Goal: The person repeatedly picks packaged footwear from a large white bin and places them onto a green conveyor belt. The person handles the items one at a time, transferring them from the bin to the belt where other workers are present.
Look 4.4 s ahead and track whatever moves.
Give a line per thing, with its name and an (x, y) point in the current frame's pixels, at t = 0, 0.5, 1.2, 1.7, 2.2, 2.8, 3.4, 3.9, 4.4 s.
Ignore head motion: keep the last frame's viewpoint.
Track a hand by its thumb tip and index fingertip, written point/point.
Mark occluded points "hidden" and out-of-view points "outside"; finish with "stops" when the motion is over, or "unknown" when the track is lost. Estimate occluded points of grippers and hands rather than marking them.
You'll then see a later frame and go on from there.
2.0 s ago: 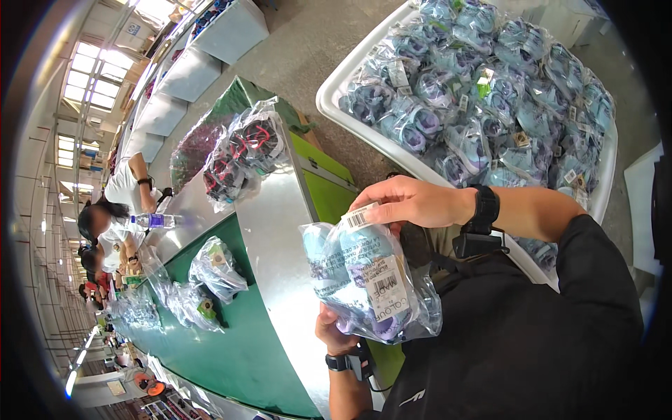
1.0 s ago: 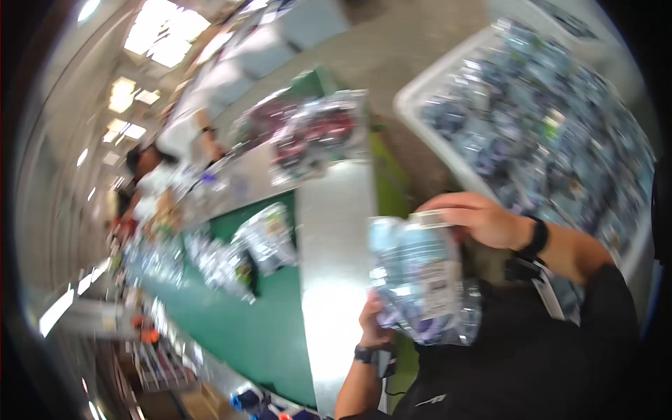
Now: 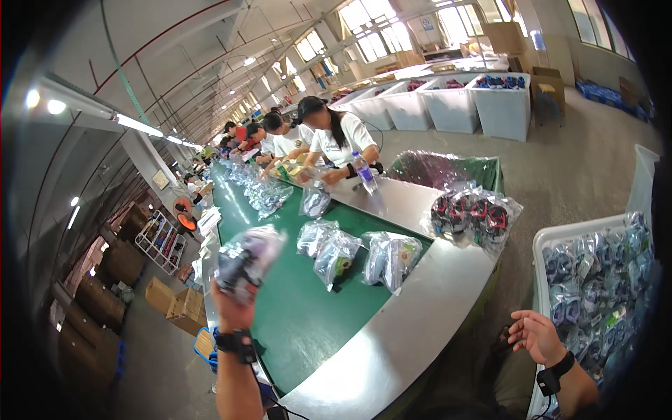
bagged blue and purple shoes: (248, 260) (225, 257) (296, 289) (357, 357) (345, 355) (271, 238) (266, 207) hidden hidden
left hand: (216, 274)/(232, 263) (200, 264)/(214, 252) (270, 289)/(289, 284) (335, 334)/(355, 334) (327, 333)/(349, 330) (237, 250)/(249, 250) (299, 265)/(300, 259) (363, 282)/(367, 282) (363, 252)/(364, 263)
right hand: (527, 320)/(517, 317) (512, 323)/(504, 320) (500, 322)/(494, 319) (482, 331)/(478, 327) (477, 332)/(473, 328) (477, 331)/(474, 327) (514, 341)/(509, 340) (521, 355)/(517, 352) (525, 356)/(520, 353)

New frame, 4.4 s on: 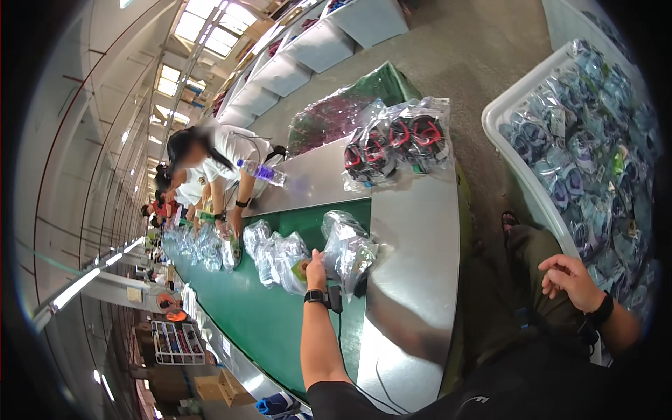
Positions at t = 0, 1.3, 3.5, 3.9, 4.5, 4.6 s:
bagged blue and purple shoes: (348, 250) (406, 306) (493, 307) (601, 184) hidden hidden
bagged blue and purple shoes: (294, 265) (294, 265) (294, 265) (294, 265) (294, 265) (336, 258)
left hand: (315, 251)/(324, 257) (388, 330)/(363, 305) (440, 321)/(421, 295) (438, 307)/(427, 281) (365, 292)/(354, 284) (326, 274)/(311, 273)
right hand: (552, 273)/(543, 270) (499, 300)/(489, 292) (490, 291)/(481, 266) (617, 168)/(611, 161) unknown

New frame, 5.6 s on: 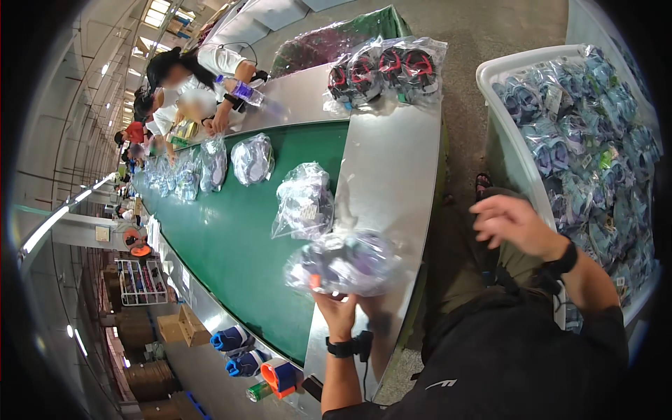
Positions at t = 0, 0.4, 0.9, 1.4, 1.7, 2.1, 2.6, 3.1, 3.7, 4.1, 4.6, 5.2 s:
bagged blue and purple shoes: (341, 264) (392, 274) (404, 269) (404, 273) (407, 271) (427, 274) (449, 267) (461, 243) hidden hidden hidden hidden
left hand: (355, 286)/(319, 270) (360, 307)/(356, 289) (380, 308)/(366, 279) (390, 316)/(362, 285) (391, 315)/(364, 284) (395, 321)/(376, 285) (388, 295)/(399, 271) (385, 250)/(393, 235) (427, 227)/(420, 213) (419, 215)/(414, 204) (317, 225)/(311, 218) (307, 218)/(291, 214)
right hand: (490, 221)/(477, 211) (412, 277)/(409, 235) (418, 266)/(419, 225) (419, 264)/(413, 230) (423, 258)/(417, 230) (457, 245)/(443, 237) (471, 222)/(454, 226) (457, 231)/(448, 209) unknown

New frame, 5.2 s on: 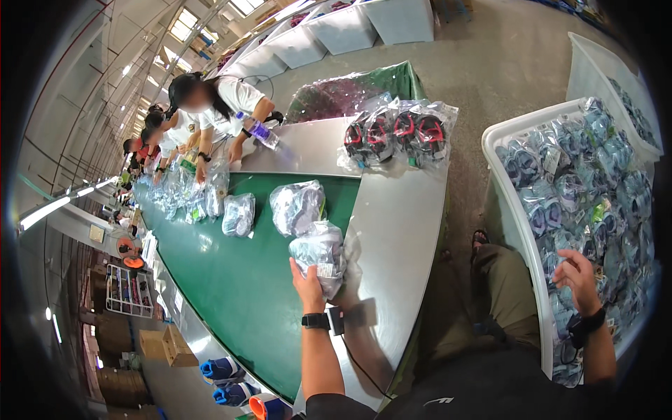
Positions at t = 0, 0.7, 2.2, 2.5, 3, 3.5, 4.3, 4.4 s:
bagged blue and purple shoes: (319, 257) (406, 319) (603, 330) (596, 185) hidden hidden hidden hidden
bagged blue and purple shoes: (297, 207) (297, 207) (297, 207) (297, 207) (297, 207) (325, 213) (383, 262) (388, 263)
left hand: (311, 266)/(295, 260) (362, 338)/(366, 329) (544, 292)/(551, 266) (458, 215)/(459, 214) (311, 218)/(311, 215) (310, 217)/(301, 217) (359, 280)/(341, 259) (362, 279)/(344, 257)
right hand: (565, 264)/(560, 254) (421, 307)/(419, 286) (562, 251)/(541, 265) (602, 166)/(592, 169) (571, 157)/(566, 160) (575, 185)/(567, 184) (479, 264)/(468, 262) (476, 267)/(465, 265)

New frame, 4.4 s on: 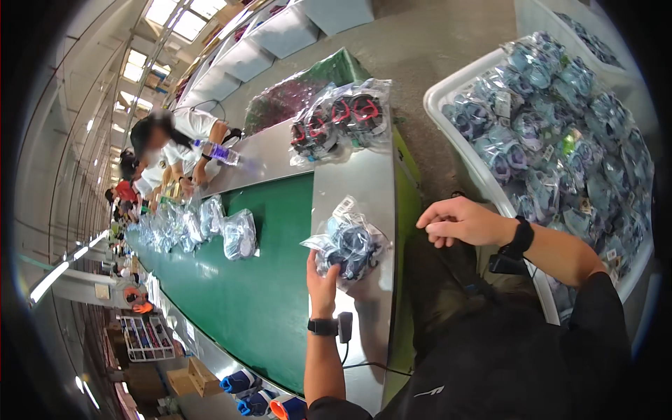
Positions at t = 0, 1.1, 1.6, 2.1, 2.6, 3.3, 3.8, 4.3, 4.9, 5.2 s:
bagged blue and purple shoes: (348, 244) (454, 289) (561, 92) hidden hidden hidden hidden hidden hidden hidden
bagged blue and purple shoes: (239, 234) (239, 234) (239, 234) (239, 234) (259, 235) (314, 255) (317, 249) (420, 256) (454, 257) (453, 255)
left hand: (336, 265)/(316, 249) (421, 281)/(425, 252) (376, 269)/(373, 255) (325, 267)/(319, 257) (249, 242)/(237, 248) (311, 278)/(292, 270) (300, 263)/(289, 262) (380, 282)/(381, 259) (413, 281)/(400, 261) (411, 290)/(395, 264)
right hand: (432, 229)/(423, 229) (455, 260)/(450, 252) (582, 112)/(573, 113) (526, 165)/(518, 169) (532, 189)/(526, 190) (506, 214)/(499, 217) (497, 230)/(487, 230) (446, 265)/(441, 247) (483, 256)/(461, 254) (484, 268)/(462, 246)

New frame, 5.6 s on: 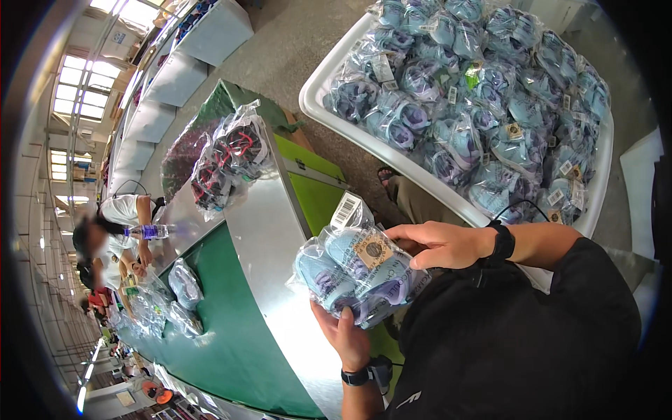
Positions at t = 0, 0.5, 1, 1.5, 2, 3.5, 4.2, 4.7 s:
bagged blue and purple shoes: (357, 268) (376, 274) (406, 283) (448, 242) (502, 51) hidden hidden hidden
bagged blue and purple shoes: (186, 283) (186, 283) (186, 283) (186, 283) (186, 283) (215, 264) (241, 270) (307, 284)
left hand: (344, 310)/(317, 286) (350, 312)/(330, 281) (363, 307)/(353, 265) (384, 281)/(372, 243) (326, 299)/(316, 281) (239, 269)/(214, 272) (221, 289)/(228, 279) (267, 327)/(278, 297)
right hand: (414, 265)/(381, 240) (416, 262)/(385, 246) (392, 240)/(388, 252) (442, 198)/(435, 206) (508, 82)/(496, 87) (438, 167)/(435, 171) (439, 187)/(433, 190) (389, 237)/(374, 229)

